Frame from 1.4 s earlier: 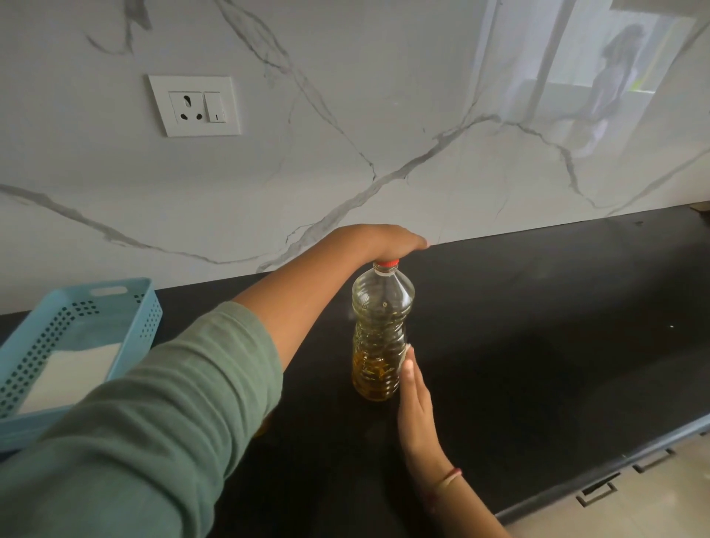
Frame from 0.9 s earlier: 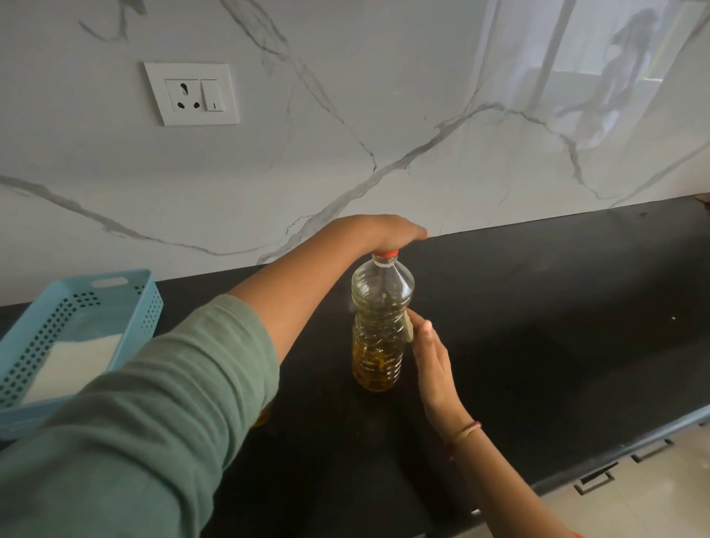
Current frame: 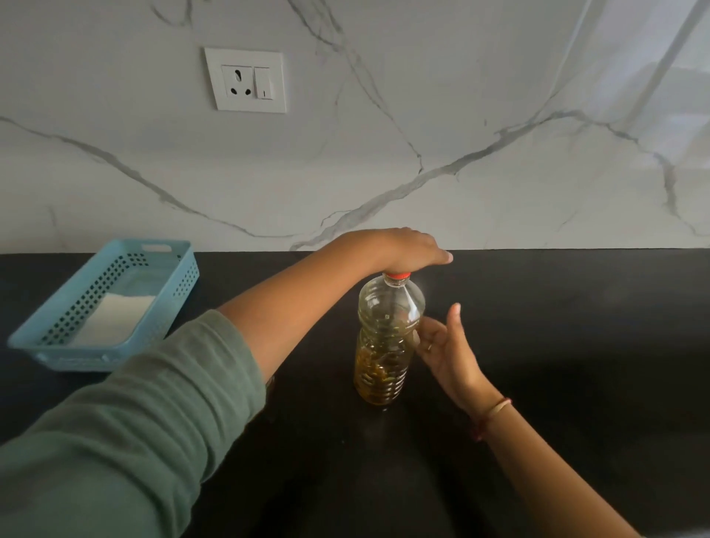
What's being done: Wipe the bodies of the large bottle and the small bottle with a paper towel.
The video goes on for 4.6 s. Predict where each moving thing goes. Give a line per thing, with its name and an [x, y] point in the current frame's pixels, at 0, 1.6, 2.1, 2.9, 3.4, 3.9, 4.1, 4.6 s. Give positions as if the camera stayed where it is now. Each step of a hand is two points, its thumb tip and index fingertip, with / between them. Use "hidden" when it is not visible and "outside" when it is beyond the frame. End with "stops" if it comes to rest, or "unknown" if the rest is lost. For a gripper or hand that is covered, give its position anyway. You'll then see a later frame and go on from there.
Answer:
small crumpled white paper towel: [414, 338] [353, 369] [374, 371] [408, 374] [406, 373] [404, 379] [399, 392] [406, 364]
right hand: [448, 306]/[394, 321] [385, 329]/[387, 337] unknown

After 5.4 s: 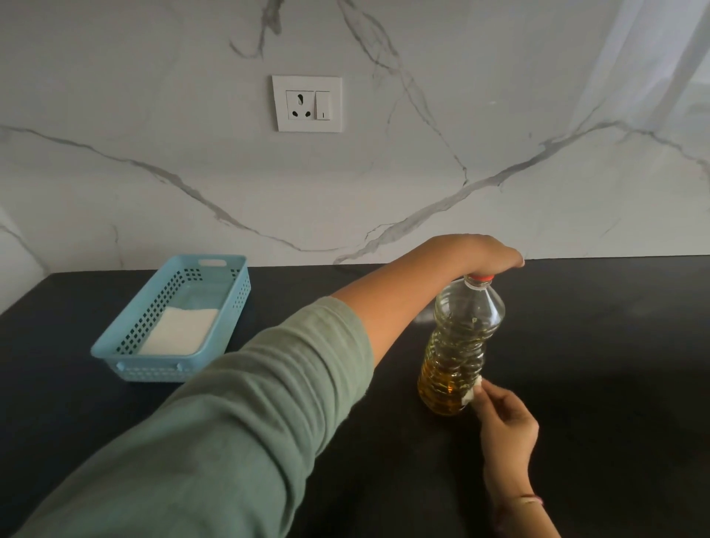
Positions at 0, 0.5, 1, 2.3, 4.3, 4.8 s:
small crumpled white paper towel: [472, 390] [463, 368] [444, 405] hidden hidden hidden
right hand: [477, 389]/[479, 378] [464, 376]/[466, 365] [447, 425]/[442, 409] [441, 424]/[436, 410] unknown

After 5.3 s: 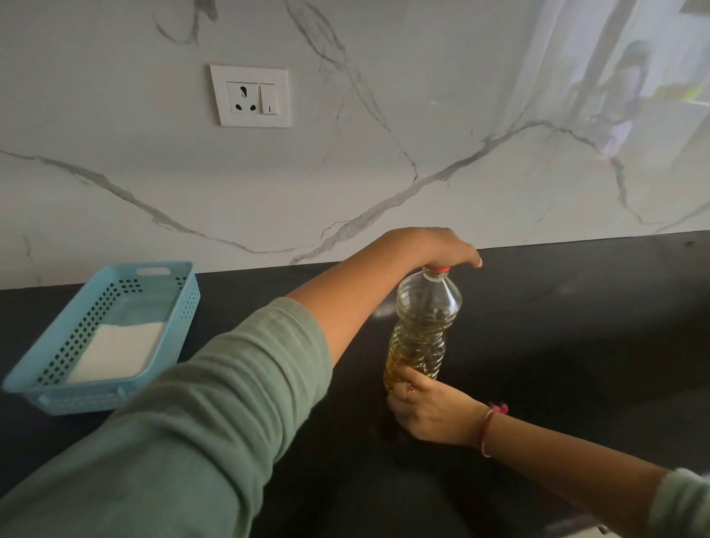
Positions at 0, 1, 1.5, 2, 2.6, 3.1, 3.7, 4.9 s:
small crumpled white paper towel: hidden [449, 345] [431, 392] [437, 389] hidden hidden [450, 335] hidden
right hand: [406, 416]/[403, 412] [454, 338]/[452, 328] [432, 392]/[431, 375] [436, 385]/[433, 376] [393, 315]/[385, 329] [401, 337]/[391, 334] [452, 335]/[444, 320] unknown

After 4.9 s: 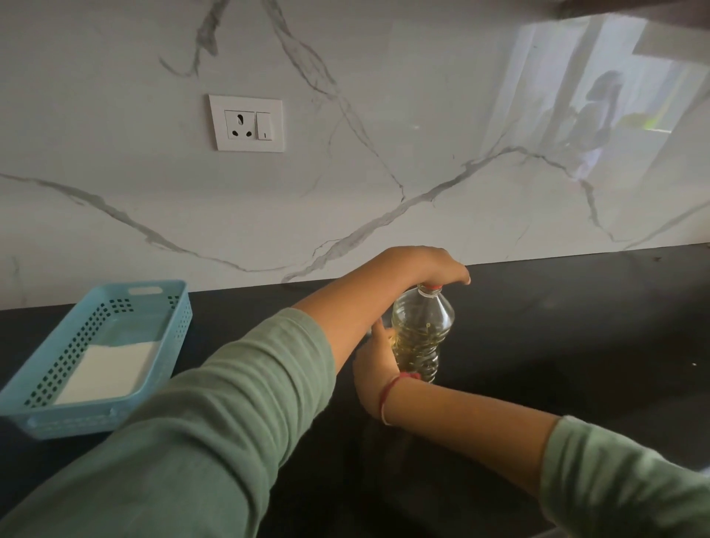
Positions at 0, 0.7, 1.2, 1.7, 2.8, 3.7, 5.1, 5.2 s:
small crumpled white paper towel: hidden hidden hidden hidden hidden [286, 394] [291, 374] [291, 376]
left hand: [466, 278]/[445, 269] [471, 268]/[445, 281] [468, 188]/[462, 241] [311, 238]/[321, 248] [284, 389]/[279, 364] [285, 390]/[275, 364] stops

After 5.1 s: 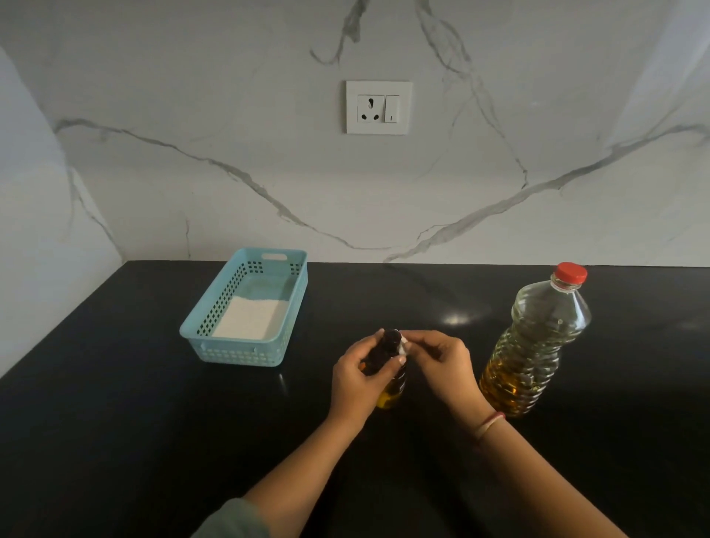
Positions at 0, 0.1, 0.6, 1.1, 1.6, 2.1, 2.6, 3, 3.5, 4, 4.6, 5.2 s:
small crumpled white paper towel: [403, 347] [402, 349] [394, 343] [387, 338] [379, 333] [376, 349] [375, 347] [374, 341] [404, 339] [402, 359] [380, 356] [378, 352]
right hand: [406, 344]/[396, 333] [407, 344]/[397, 337] [401, 336]/[396, 308] [401, 335]/[391, 324] [381, 313]/[376, 329] [362, 352]/[339, 324] [370, 337]/[350, 313] [372, 329]/[373, 318] [403, 339]/[393, 338] [409, 357]/[400, 352] [384, 354]/[395, 351] [382, 351]/[394, 326]

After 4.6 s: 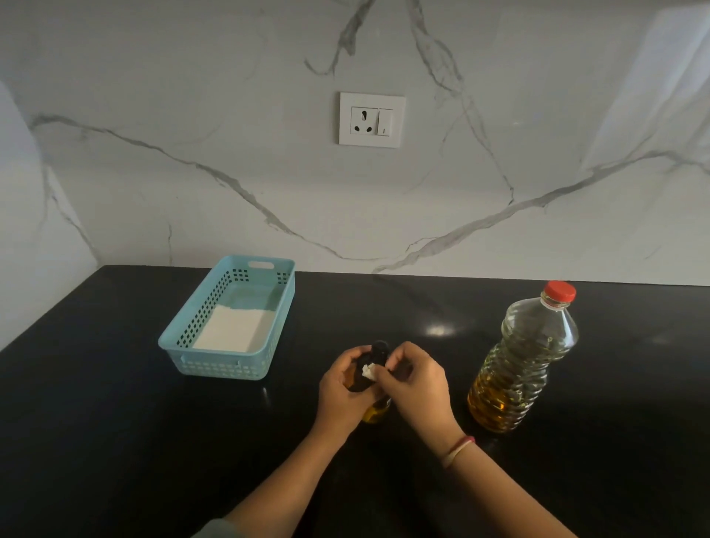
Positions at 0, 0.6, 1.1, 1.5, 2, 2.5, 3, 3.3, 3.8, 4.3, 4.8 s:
small crumpled white paper towel: [369, 372] [368, 368] [371, 367] [366, 357] [377, 372] [394, 357] [395, 353] [410, 367] [396, 379] [395, 354] [396, 354]
left hand: [383, 384]/[370, 351] [387, 385]/[373, 348] [370, 382]/[371, 346] [371, 378]/[368, 354] [383, 379]/[372, 349] [397, 388]/[374, 352] [400, 390]/[373, 351] [392, 370]/[369, 320] [381, 380]/[400, 345] stops
right hand: [373, 369]/[385, 367] [371, 366]/[385, 341] [366, 406]/[368, 381] [368, 412]/[358, 383] [372, 418]/[366, 382] [401, 368]/[401, 349] [397, 349]/[389, 338] [418, 369]/[414, 352] [400, 385]/[403, 368] [397, 356]/[385, 348] [398, 357]/[387, 348]

